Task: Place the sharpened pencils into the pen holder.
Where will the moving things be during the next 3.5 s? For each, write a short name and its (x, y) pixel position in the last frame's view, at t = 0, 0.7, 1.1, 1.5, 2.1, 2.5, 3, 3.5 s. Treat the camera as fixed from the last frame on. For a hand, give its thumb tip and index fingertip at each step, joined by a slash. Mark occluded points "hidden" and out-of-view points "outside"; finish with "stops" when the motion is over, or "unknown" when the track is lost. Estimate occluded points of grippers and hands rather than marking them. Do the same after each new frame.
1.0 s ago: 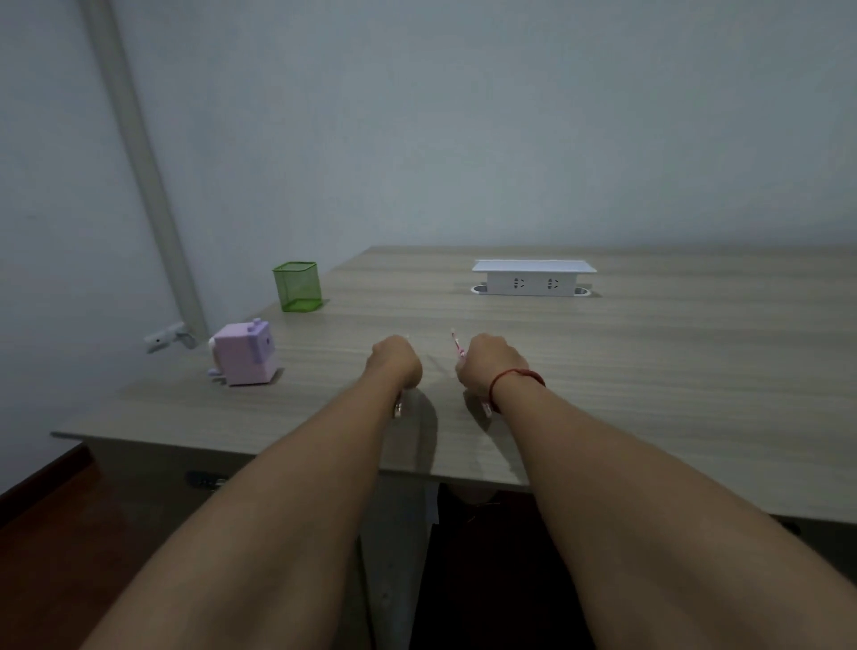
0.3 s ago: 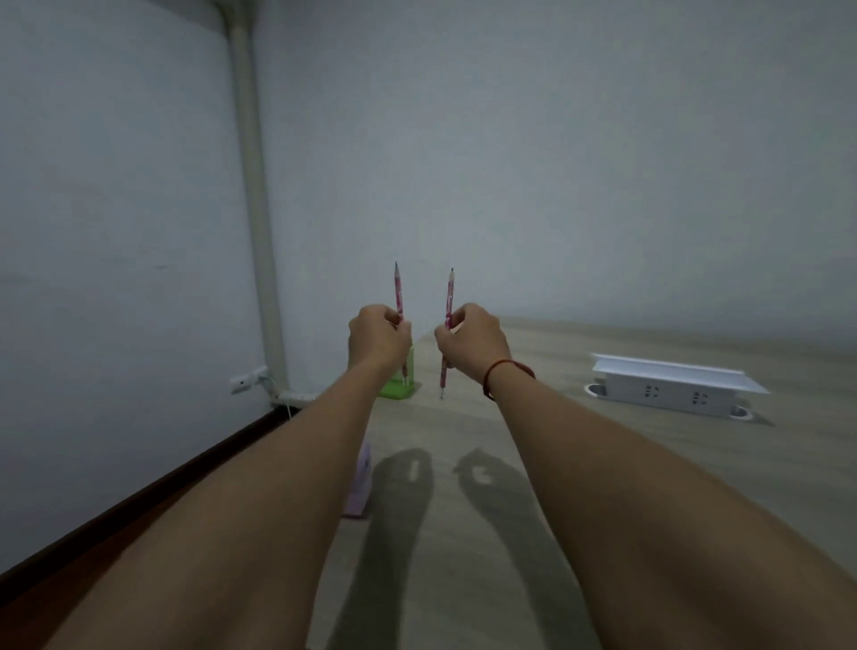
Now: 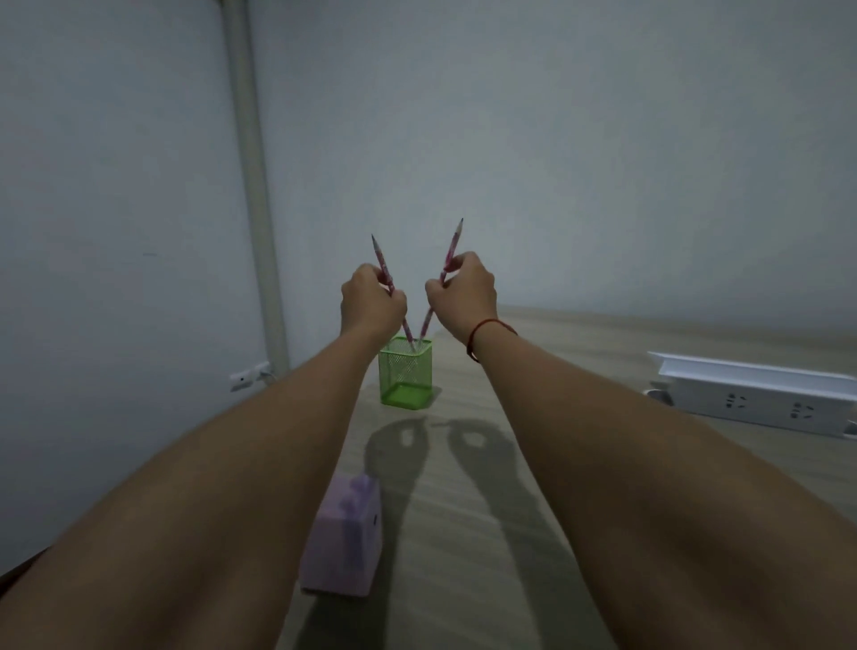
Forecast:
dark red patterned pencil: (394, 295) (391, 343) (395, 355) (400, 366) stops
pink-red patterned pencil: (441, 283) (425, 334) (418, 349) (410, 366) (410, 366) (410, 366) hidden hidden
purple patterned pencil: hidden hidden hidden outside (698, 626) (650, 536) (443, 354) (387, 298)
green patterned pencil: hidden hidden hidden outside outside outside (526, 350) (421, 296)
left hand: (394, 287)/(385, 281) (393, 331)/(382, 334) (416, 321)/(397, 326) (648, 446)/(589, 435) outside/(681, 635) (640, 506)/(621, 491) (442, 335)/(439, 328) (387, 287)/(379, 282)
right hand: (433, 280)/(444, 270) (422, 330)/(425, 325) (445, 328)/(460, 321) (759, 418)/(763, 385) outside outside/(841, 520) (519, 354)/(528, 339) (420, 296)/(423, 291)

